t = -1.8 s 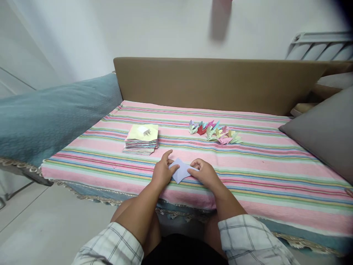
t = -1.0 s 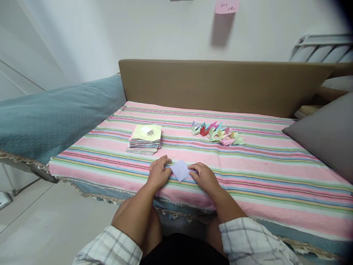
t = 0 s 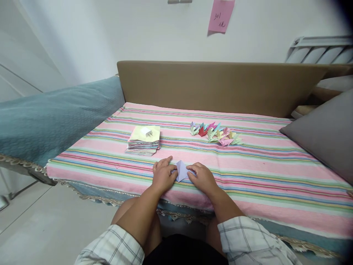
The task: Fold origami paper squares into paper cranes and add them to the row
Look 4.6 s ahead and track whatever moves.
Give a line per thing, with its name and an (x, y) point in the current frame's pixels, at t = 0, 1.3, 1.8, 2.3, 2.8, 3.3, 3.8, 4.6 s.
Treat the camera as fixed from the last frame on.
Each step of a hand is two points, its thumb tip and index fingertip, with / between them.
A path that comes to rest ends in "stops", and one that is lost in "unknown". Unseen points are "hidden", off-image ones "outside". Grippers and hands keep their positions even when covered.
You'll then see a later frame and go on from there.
left hand: (176, 172)/(179, 170) (184, 186)/(180, 174) (182, 184)/(181, 179) (183, 180)/(180, 164) (186, 177)/(181, 158) (187, 178)/(184, 163) (183, 170)/(184, 162) (175, 169)/(176, 167)
right hand: (189, 172)/(186, 168) (185, 175)/(183, 168) (185, 176)/(183, 168) (187, 175)/(183, 168) (189, 173)/(187, 171) (199, 164)/(194, 159) (189, 170)/(186, 171) (189, 174)/(187, 159)

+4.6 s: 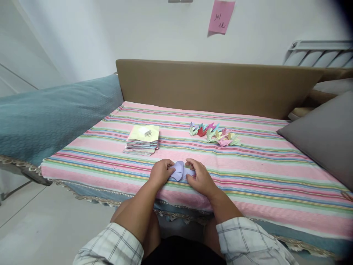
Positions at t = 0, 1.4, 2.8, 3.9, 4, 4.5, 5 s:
lavender origami paper: (181, 172) (180, 172) (188, 171) (189, 172) (188, 172) stops
left hand: (174, 169)/(175, 167) (183, 184)/(183, 179) (184, 178)/(188, 175) (187, 178)/(187, 178) (188, 178)/(187, 178) (185, 173)/(187, 167) (184, 174)/(187, 170)
right hand: (188, 175)/(186, 160) (185, 174)/(182, 169) (188, 178)/(186, 166) (197, 174)/(191, 173) (197, 175)/(192, 174) (192, 173)/(192, 171) (190, 172)/(187, 168)

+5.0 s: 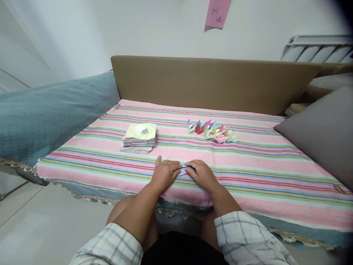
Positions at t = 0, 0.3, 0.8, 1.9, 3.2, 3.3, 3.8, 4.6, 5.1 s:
left hand: (181, 171)/(184, 168) (179, 171)/(182, 166) (178, 177)/(178, 173) (176, 184)/(178, 168) (182, 177)/(183, 169) (183, 177)/(183, 170) (186, 178)/(183, 169) (177, 171)/(176, 175) (176, 174)/(174, 173)
right hand: (186, 169)/(184, 166) (188, 171)/(185, 168) (189, 174)/(184, 173) (182, 174)/(180, 169) (185, 172)/(183, 169) (188, 171)/(184, 169) (189, 167)/(190, 163) (187, 165)/(187, 163) (181, 176)/(180, 175)

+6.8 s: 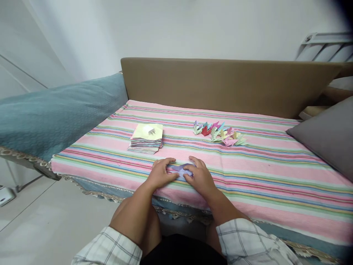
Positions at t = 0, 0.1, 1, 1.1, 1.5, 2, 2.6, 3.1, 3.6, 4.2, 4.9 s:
lavender origami paper: (181, 172) (182, 171) (180, 173) (179, 173) (179, 173) (178, 172) (184, 173) (191, 171) (190, 170) (192, 172) (192, 173)
left hand: (176, 174)/(175, 162) (179, 169)/(178, 165) (175, 169)/(179, 168) (176, 169)/(179, 168) (176, 170)/(180, 168) (171, 170)/(175, 169) (179, 183)/(185, 163) (183, 184)/(188, 168) (184, 185)/(190, 172) (186, 185)/(193, 174) (187, 186)/(193, 170)
right hand: (186, 174)/(183, 169) (186, 174)/(182, 168) (186, 174)/(182, 168) (186, 174)/(181, 166) (186, 174)/(183, 167) (186, 174)/(183, 167) (185, 174)/(183, 167) (194, 175)/(194, 170) (195, 169)/(195, 164) (198, 173)/(194, 169) (197, 173)/(193, 173)

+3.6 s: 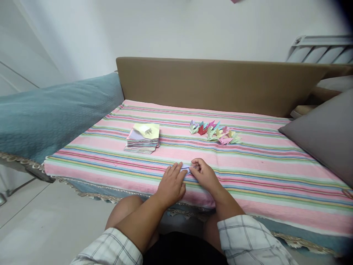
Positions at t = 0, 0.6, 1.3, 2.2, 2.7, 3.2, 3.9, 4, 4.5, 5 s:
left hand: (181, 184)/(187, 171) (183, 184)/(190, 173) (183, 184)/(189, 169) (182, 185)/(188, 170) (182, 185)/(188, 171) (182, 185)/(187, 170) (185, 178)/(180, 161) (184, 178)/(180, 162) (185, 180)/(185, 165) (185, 180)/(186, 166)
right hand: (191, 168)/(191, 163) (195, 172)/(190, 168) (193, 172)/(190, 172) (186, 164)/(189, 172) (185, 162)/(188, 172) (182, 161)/(186, 170) (190, 169)/(185, 170) (188, 169)/(185, 170) (188, 171)/(186, 172) (192, 161)/(189, 164)

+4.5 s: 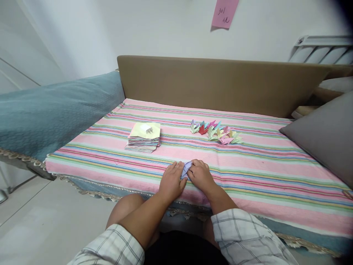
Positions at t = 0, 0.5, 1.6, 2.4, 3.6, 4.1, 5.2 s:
left hand: (185, 179)/(185, 164) (185, 179)/(186, 166) (184, 179)/(183, 167) (184, 179)/(184, 167) (186, 183)/(191, 172) stops
right hand: (188, 170)/(187, 171) (193, 160)/(189, 163) unknown

